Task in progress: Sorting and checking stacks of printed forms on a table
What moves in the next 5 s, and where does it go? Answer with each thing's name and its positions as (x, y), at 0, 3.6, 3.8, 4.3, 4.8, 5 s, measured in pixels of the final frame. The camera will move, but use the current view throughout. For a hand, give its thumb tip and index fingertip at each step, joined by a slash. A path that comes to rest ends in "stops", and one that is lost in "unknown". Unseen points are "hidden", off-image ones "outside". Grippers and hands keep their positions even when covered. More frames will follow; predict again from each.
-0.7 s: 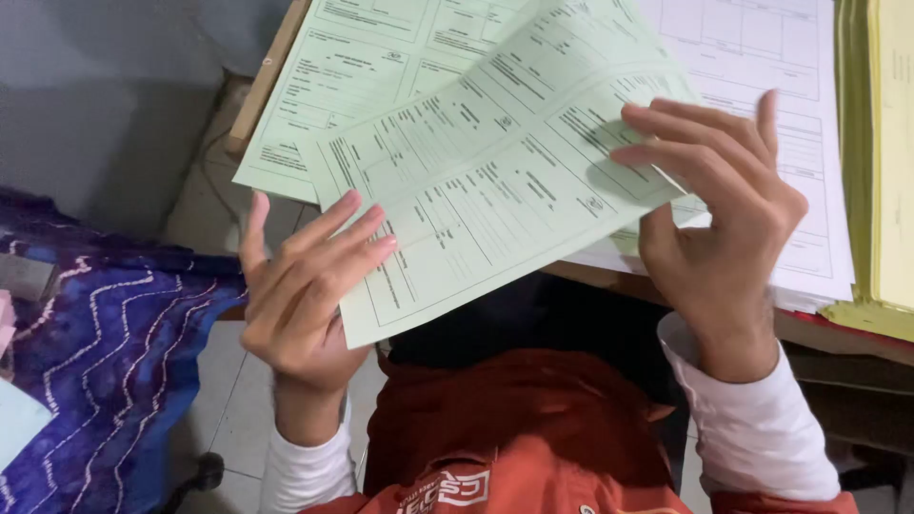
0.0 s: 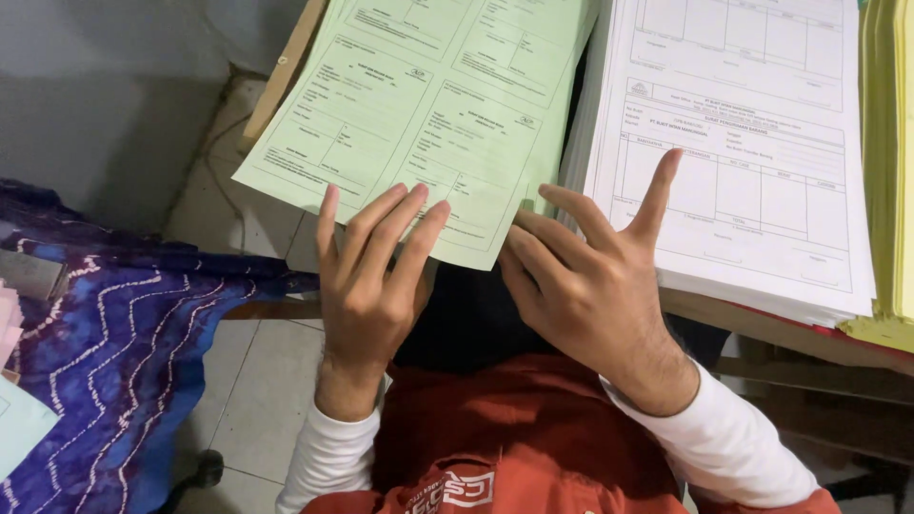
green four-panel form: (426, 83) (486, 71) stops
white grid-table form: hidden (734, 156) (717, 186) (816, 175) (773, 144) (741, 144)
left hand: (428, 225)/(447, 209) (574, 231)/(580, 204) (540, 219)/(551, 185) (669, 312)/(707, 303) (634, 286)/(630, 220) (620, 270)/(617, 214)
right hand: (506, 232)/(513, 245) outside outside (885, 362)/outside (762, 392)/outside (780, 327)/(865, 307)

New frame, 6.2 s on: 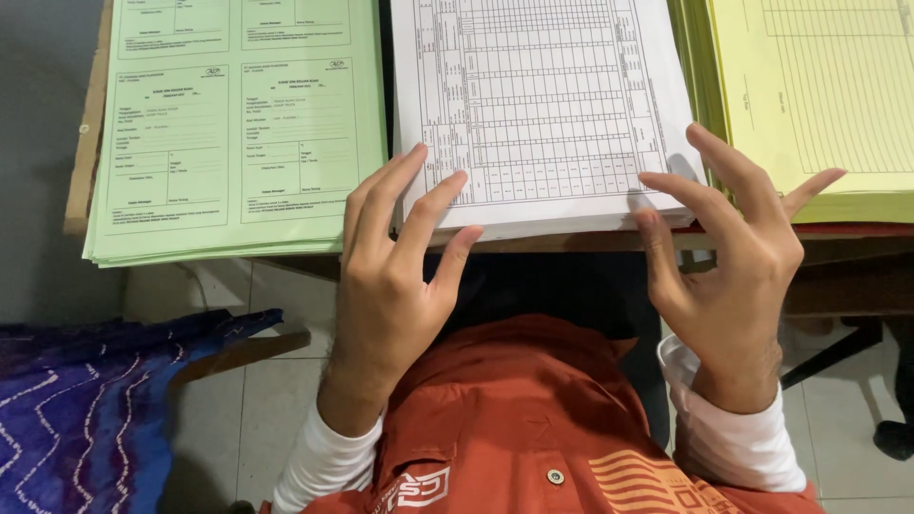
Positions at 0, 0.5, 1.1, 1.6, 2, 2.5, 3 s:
white grid-table form: (534, 79) (539, 85) (530, 74) (529, 52) (532, 37) (536, 33) (538, 32)
left hand: (473, 218)/(461, 179) (546, 256)/(526, 207) (557, 274)/(524, 212) (555, 284)/(527, 213) (567, 282)/(528, 195) (567, 290)/(531, 193) (552, 290)/(525, 204)
right hand: (638, 201)/(646, 188) (582, 246)/(583, 201) (525, 219)/(508, 129) (542, 75)/outside (533, 94)/outside (536, 121)/outside (537, 99)/outside

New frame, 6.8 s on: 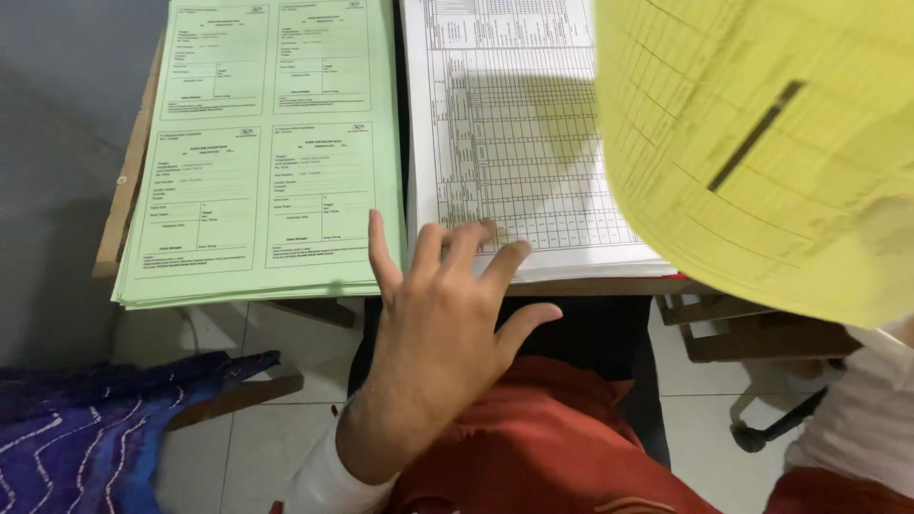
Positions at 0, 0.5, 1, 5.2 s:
yellow form with black bar: hidden (617, 157) (553, 211) (716, 130)
left hand: (557, 311)/(517, 247) (443, 205)/(300, 190) (482, 262)/(474, 273) (573, 287)/(562, 255)

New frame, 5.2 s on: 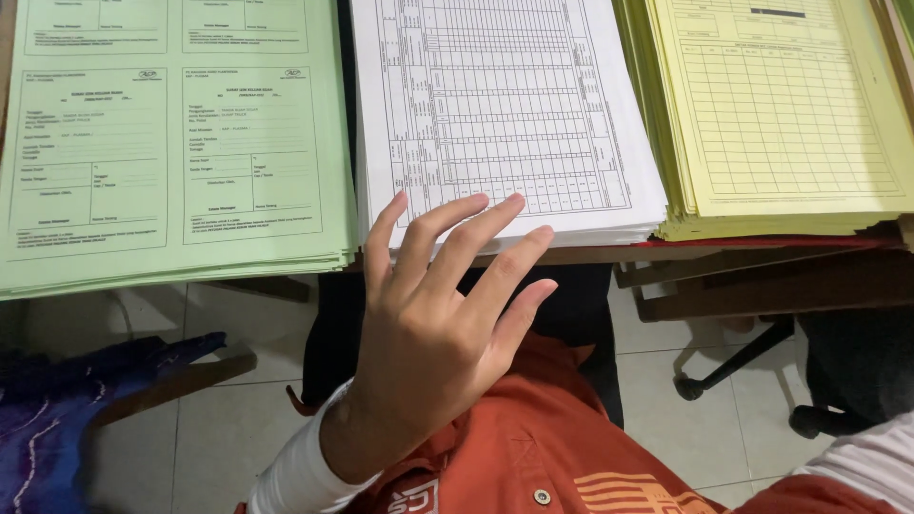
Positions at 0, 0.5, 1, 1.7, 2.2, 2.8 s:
green docket form: hidden hidden hidden (382, 173) (56, 235) (167, 205)
left hand: (552, 269)/(542, 235) (551, 280)/(541, 248) (530, 267)/(534, 225) (236, 270)/(320, 243) (75, 346)/(97, 309) (180, 326)/(210, 313)

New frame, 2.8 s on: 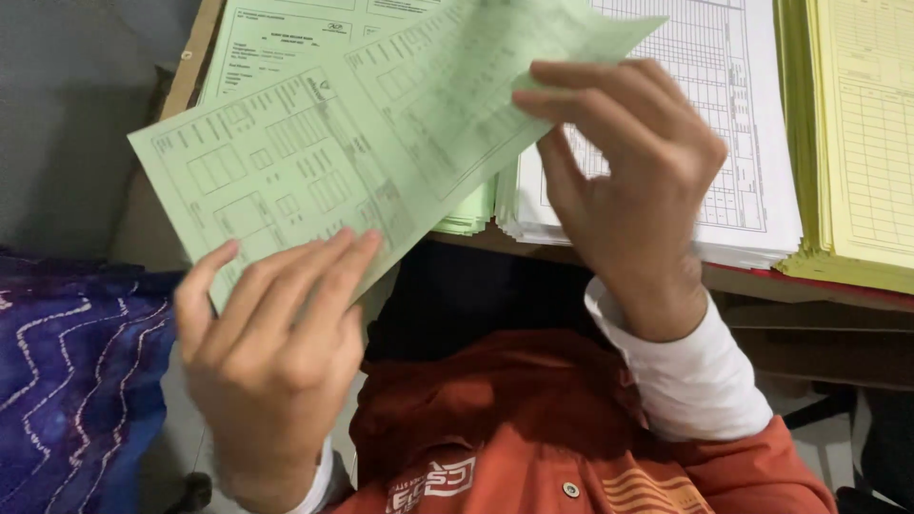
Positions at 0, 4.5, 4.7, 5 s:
green docket form: (364, 136) (375, 45) stops
white permit form with logos: hidden hidden (766, 173) (729, 179)
left hand: (338, 248)/(371, 240) (608, 225)/(642, 193) (559, 254)/(626, 208) (521, 273)/(595, 277)

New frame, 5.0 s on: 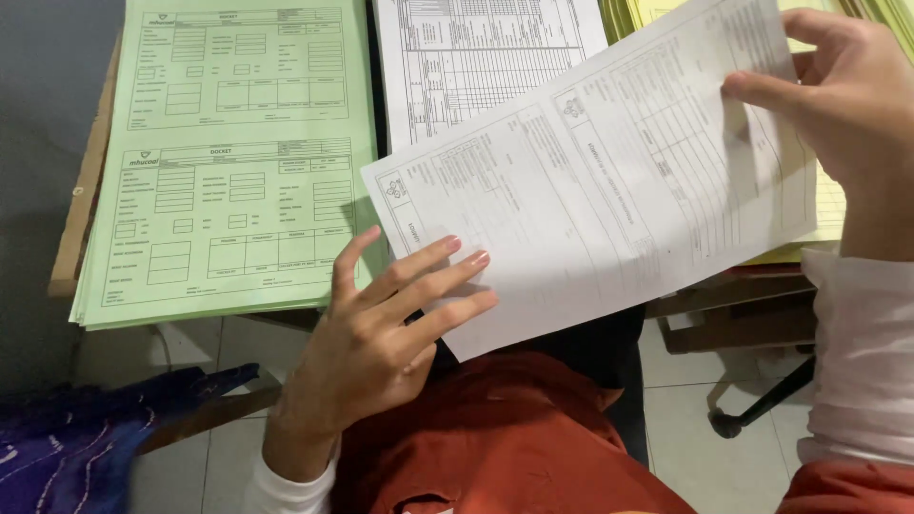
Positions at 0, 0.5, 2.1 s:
white permit form with logos: (593, 186) (515, 217) (508, 101)
left hand: (426, 311)/(489, 300) (435, 296)/(448, 294) (434, 271)/(421, 256)
right hand: (722, 84)/(727, 43) (777, 74)/(841, 6) (629, 252)/(619, 235)

